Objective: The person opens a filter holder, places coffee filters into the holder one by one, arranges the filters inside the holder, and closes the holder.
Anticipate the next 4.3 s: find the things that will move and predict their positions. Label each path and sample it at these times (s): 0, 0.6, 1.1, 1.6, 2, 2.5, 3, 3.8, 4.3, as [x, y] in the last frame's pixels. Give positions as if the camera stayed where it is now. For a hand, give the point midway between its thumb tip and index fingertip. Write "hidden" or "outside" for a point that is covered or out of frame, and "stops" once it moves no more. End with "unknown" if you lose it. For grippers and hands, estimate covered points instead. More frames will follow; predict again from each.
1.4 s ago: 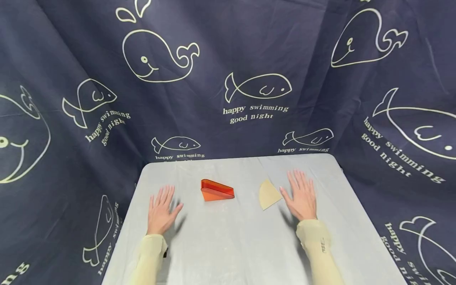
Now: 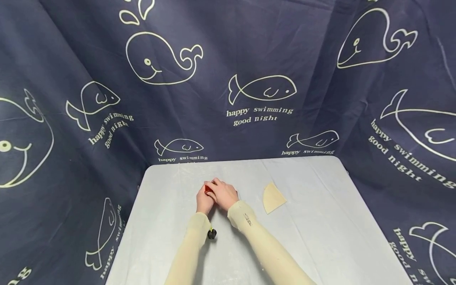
orange filter holder with amber lid: [209, 190] [211, 192] [218, 193] [220, 194] stops
right hand: [208, 189] [211, 188] [222, 184] [236, 179] [253, 179] [260, 181] [265, 179] [284, 195] [283, 196]

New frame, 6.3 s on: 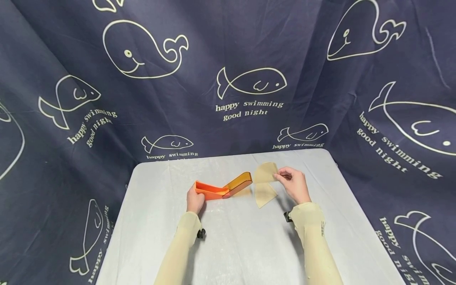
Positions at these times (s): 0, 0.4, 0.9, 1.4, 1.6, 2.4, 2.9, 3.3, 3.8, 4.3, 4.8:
tan paper coffee filter: [266, 173] [263, 169] [250, 167] [233, 169] [228, 170] [224, 171] [226, 172] [225, 175] stops
left hand: [206, 192] [203, 192] [194, 175] [218, 169] [222, 169] [224, 171] [225, 172] [223, 165] stops
right hand: [280, 175] [276, 171] [265, 167] [246, 168] [240, 170] [240, 172] [241, 171] [240, 172] [240, 173] [241, 177] [242, 178]

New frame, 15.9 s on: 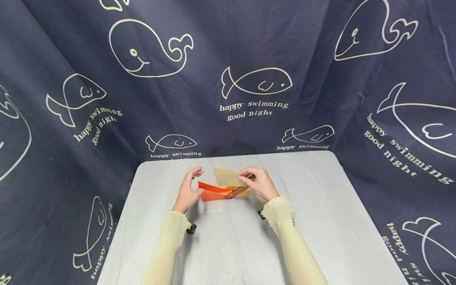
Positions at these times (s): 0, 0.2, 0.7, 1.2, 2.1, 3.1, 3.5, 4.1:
tan paper coffee filter: [227, 177] [225, 177] [221, 176] [215, 179] [212, 186] stops
left hand: [205, 179] [205, 182] [209, 191] stops
right hand: [242, 177] [241, 177] [236, 178] [229, 179] [225, 187] [225, 190] stops

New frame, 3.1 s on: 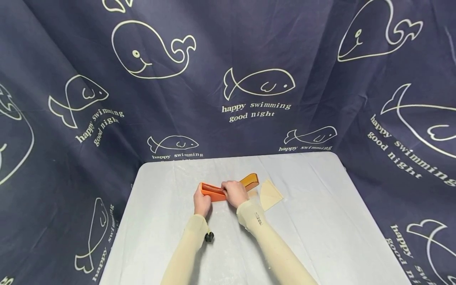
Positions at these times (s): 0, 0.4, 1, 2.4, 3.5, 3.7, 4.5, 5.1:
tan paper coffee filter: [271, 195] [271, 195] [271, 195] [271, 195] [270, 195] [270, 194] [272, 186] [270, 175]
left hand: [211, 192] [211, 193] [211, 193] [234, 185] [263, 210] [262, 209] [259, 200] [250, 181]
right hand: [227, 192] [227, 191] [227, 192] [279, 168] [284, 197] [285, 197] [287, 187] [287, 178]

